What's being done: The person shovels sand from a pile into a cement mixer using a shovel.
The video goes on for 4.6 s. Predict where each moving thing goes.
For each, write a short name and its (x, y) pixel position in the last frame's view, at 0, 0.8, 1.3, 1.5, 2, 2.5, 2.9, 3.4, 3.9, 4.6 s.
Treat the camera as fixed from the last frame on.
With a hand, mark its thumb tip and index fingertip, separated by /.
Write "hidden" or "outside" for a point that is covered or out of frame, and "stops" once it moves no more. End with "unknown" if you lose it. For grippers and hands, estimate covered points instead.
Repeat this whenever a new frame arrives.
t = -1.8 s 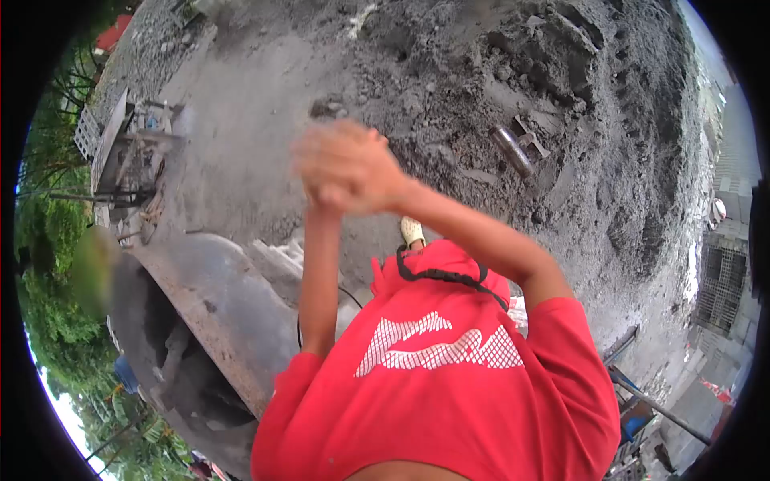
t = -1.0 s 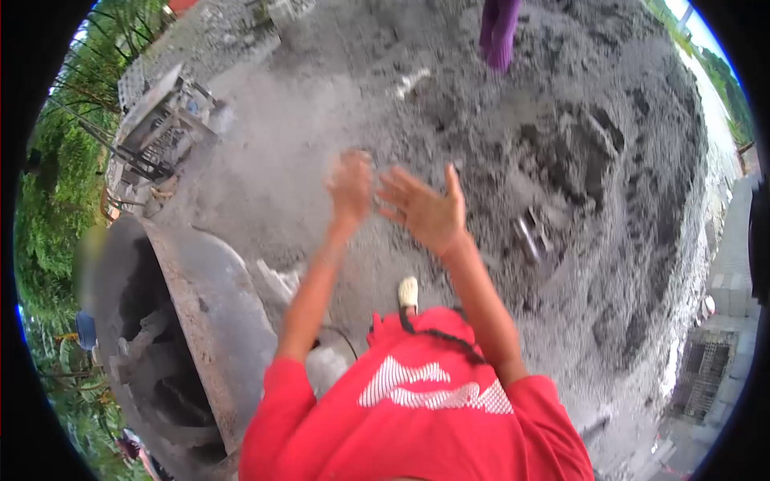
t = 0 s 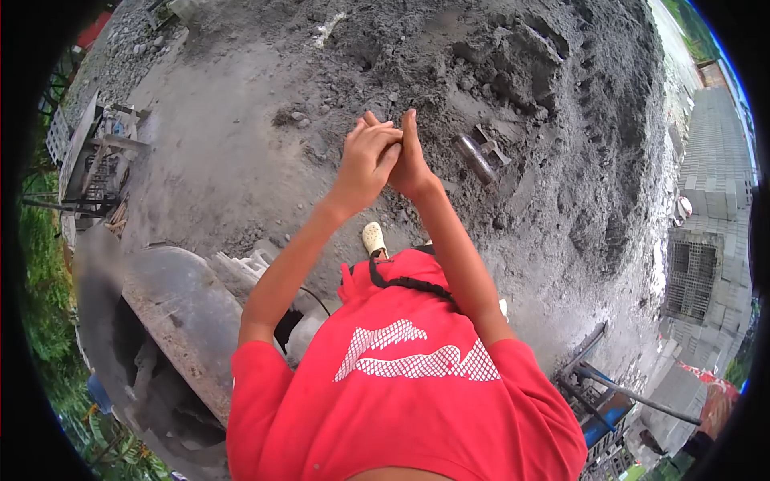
metal shovel with D-handle: (485, 152) (485, 152) (485, 152) (485, 152) (485, 152) (494, 153) (506, 147) (502, 178) (521, 201) (533, 204)
left hand: (399, 150)/(401, 136) (371, 138)/(414, 138) (356, 148)/(388, 152) (349, 151)/(363, 155) (379, 148)/(394, 153) (468, 117)/(466, 110) (489, 126)/(487, 114) (479, 187)/(483, 177) (492, 235)/(488, 222) (532, 214)/(528, 220)
right hand: (418, 111)/(367, 115) (348, 186)/(342, 174) (459, 149)/(448, 142) (462, 197)/(449, 207) (486, 156)/(472, 148) (485, 158)/(472, 153) (501, 160)/(487, 155) (487, 210)/(476, 199) (533, 269)/(526, 269) (567, 296)/(566, 298)

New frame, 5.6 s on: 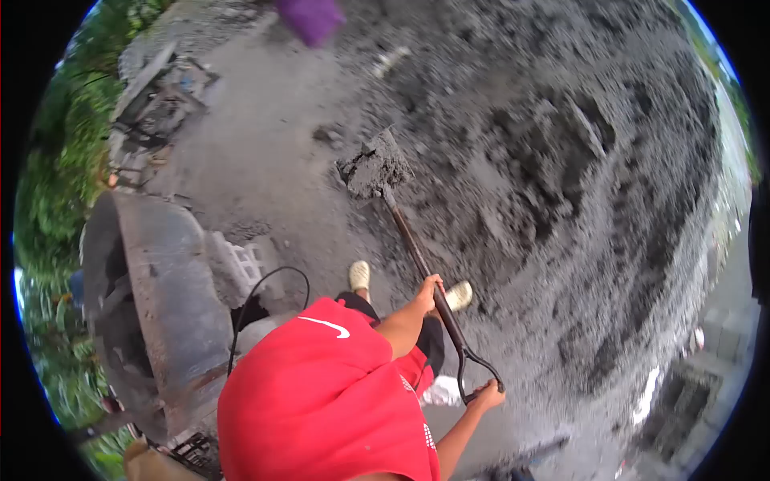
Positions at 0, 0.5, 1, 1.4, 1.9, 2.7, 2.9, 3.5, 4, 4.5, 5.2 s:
metal shovel with D-handle: (421, 265) (146, 209) (175, 265) (267, 232) (476, 295) (466, 274) (434, 244) (417, 166) (400, 182) (380, 229) (418, 288)
left hand: (440, 278)/(438, 283) (158, 191)/(162, 197) (177, 255)/(180, 262) (257, 215)/(256, 221) (475, 275)/(470, 278) (478, 261)/(475, 272) (407, 216)/(409, 222) (386, 159)/(389, 152) (387, 170)/(396, 162) (345, 234)/(354, 222) (406, 309)/(411, 327)
right hand: (491, 381)/(489, 383) (288, 202)/(293, 205) (284, 229)/(287, 231) (386, 263)/(398, 255) (501, 423)/(521, 412) (472, 400)/(465, 390) (446, 323)/(438, 321) (393, 194)/(395, 195) (364, 197)/(382, 193) (324, 254)/(341, 244) (386, 370)/(395, 364)

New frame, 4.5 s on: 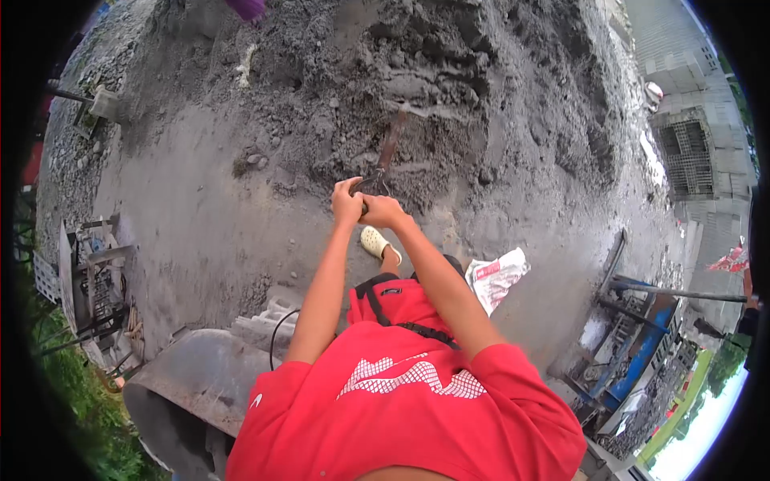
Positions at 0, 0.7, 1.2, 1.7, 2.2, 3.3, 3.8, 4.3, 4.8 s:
metal shovel with D-handle: (384, 162) (452, 181) (482, 148) (484, 154) (389, 151) (228, 319) (387, 205) (479, 215) (386, 191)
left hand: (358, 193)/(357, 178) (457, 204)/(471, 216) (481, 150)/(487, 159) (493, 162)/(494, 168) (395, 150)/(400, 156) (222, 309)/(229, 311) (377, 195)/(377, 202) (472, 183)/(468, 191) (345, 198)/(346, 188)
right hand: (359, 221)/(363, 203) (490, 260)/(492, 248) (559, 204)/(556, 212) (569, 226)/(573, 227) (522, 187)/(524, 186) (321, 191)/(327, 189) (507, 212)/(508, 192) (570, 313)/(563, 310) (389, 211)/(389, 216)

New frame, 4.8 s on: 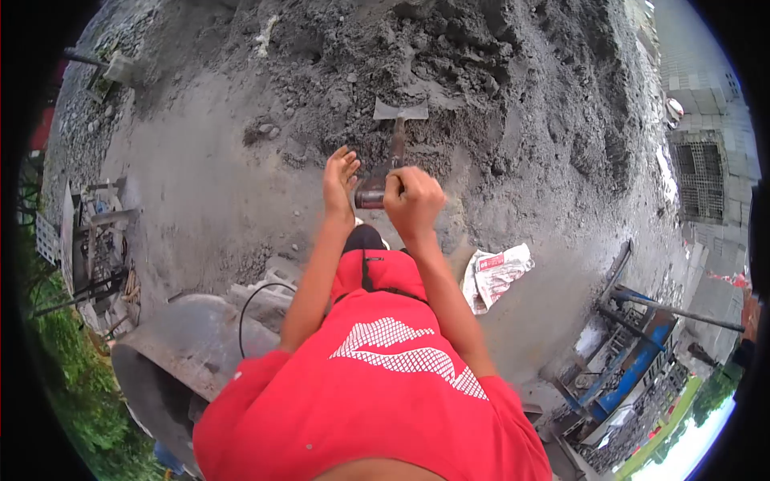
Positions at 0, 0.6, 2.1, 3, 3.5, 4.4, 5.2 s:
metal shovel with D-handle: (396, 154) (339, 120) (436, 137) (476, 142) (466, 153) (151, 349) (227, 261)
left hand: (352, 161)/(355, 152) (318, 140)/(317, 132) (460, 182)/(447, 176) (481, 146)/(480, 148) (484, 161)/(484, 165) (145, 336)/(152, 339) (233, 253)/(238, 257)
right hand: (398, 175)/(397, 181) (343, 153)/(341, 154) (498, 186)/(493, 185) (546, 198)/(548, 199) (568, 224)/(569, 224) (205, 180)/(216, 169) (369, 203)/(361, 175)

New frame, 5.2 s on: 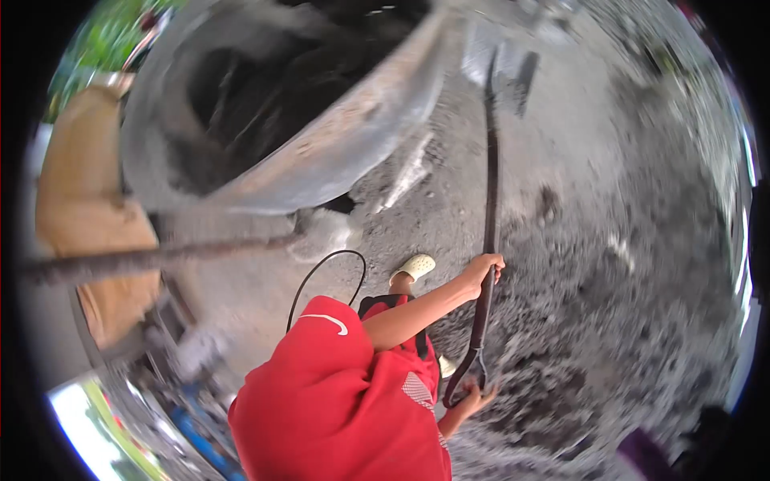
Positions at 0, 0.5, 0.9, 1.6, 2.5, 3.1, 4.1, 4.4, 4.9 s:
metal shovel with D-handle: (491, 222) (492, 415) (490, 456) (526, 439) (498, 418) (448, 416) (442, 424) (447, 426) (518, 392)
left hand: (503, 264)/(497, 266) (487, 387)/(485, 384) (483, 437)/(474, 437) (527, 425)/(530, 427) (492, 407)/(500, 407) (421, 400)/(428, 389) (434, 422)/(429, 419) (434, 427)/(433, 426) (506, 399)/(503, 399)
right hand: (476, 388)/(496, 383) outside outside (509, 431)/(511, 437) (477, 409)/(475, 410) (395, 404)/(400, 405) (383, 463)/(381, 464) (381, 463)/(380, 463) (439, 451)/(438, 452)

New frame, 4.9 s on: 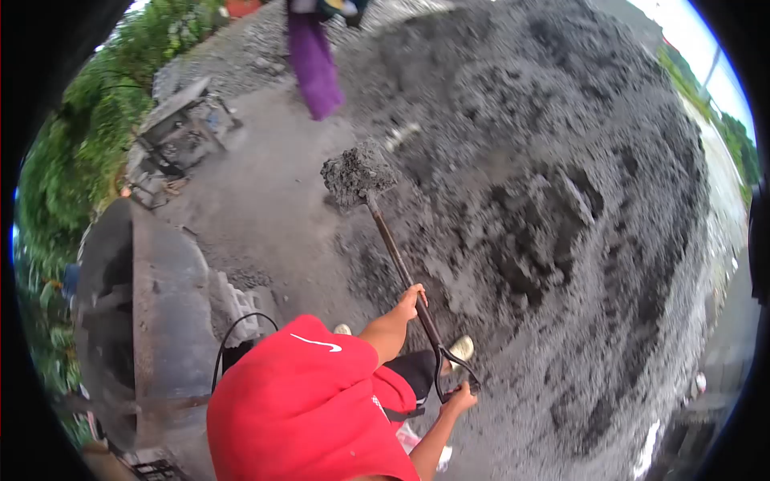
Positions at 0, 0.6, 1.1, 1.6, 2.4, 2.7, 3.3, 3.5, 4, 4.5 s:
metal shovel with D-handle: (401, 271) (135, 248) (182, 287) (202, 299) (229, 330) (277, 377) (397, 342) (393, 322) (420, 312) (413, 322)
left hand: (422, 287)/(421, 291) (145, 231)/(150, 232) (182, 280)/(186, 280) (190, 283)/(192, 287) (216, 293)/(215, 297) (311, 339)/(306, 339) (362, 296)/(369, 304) (366, 296)/(376, 288) (394, 281)/(404, 274) (387, 313)/(394, 309)
right hand: (461, 384)/(462, 386) (234, 231)/(239, 228) (289, 276)/(293, 277) (302, 301)/(313, 287) (306, 407)/(320, 399) (208, 430)/(222, 442) (357, 350)/(362, 349) (346, 319)/(353, 319) (376, 311)/(385, 307) (371, 328)/(379, 328)

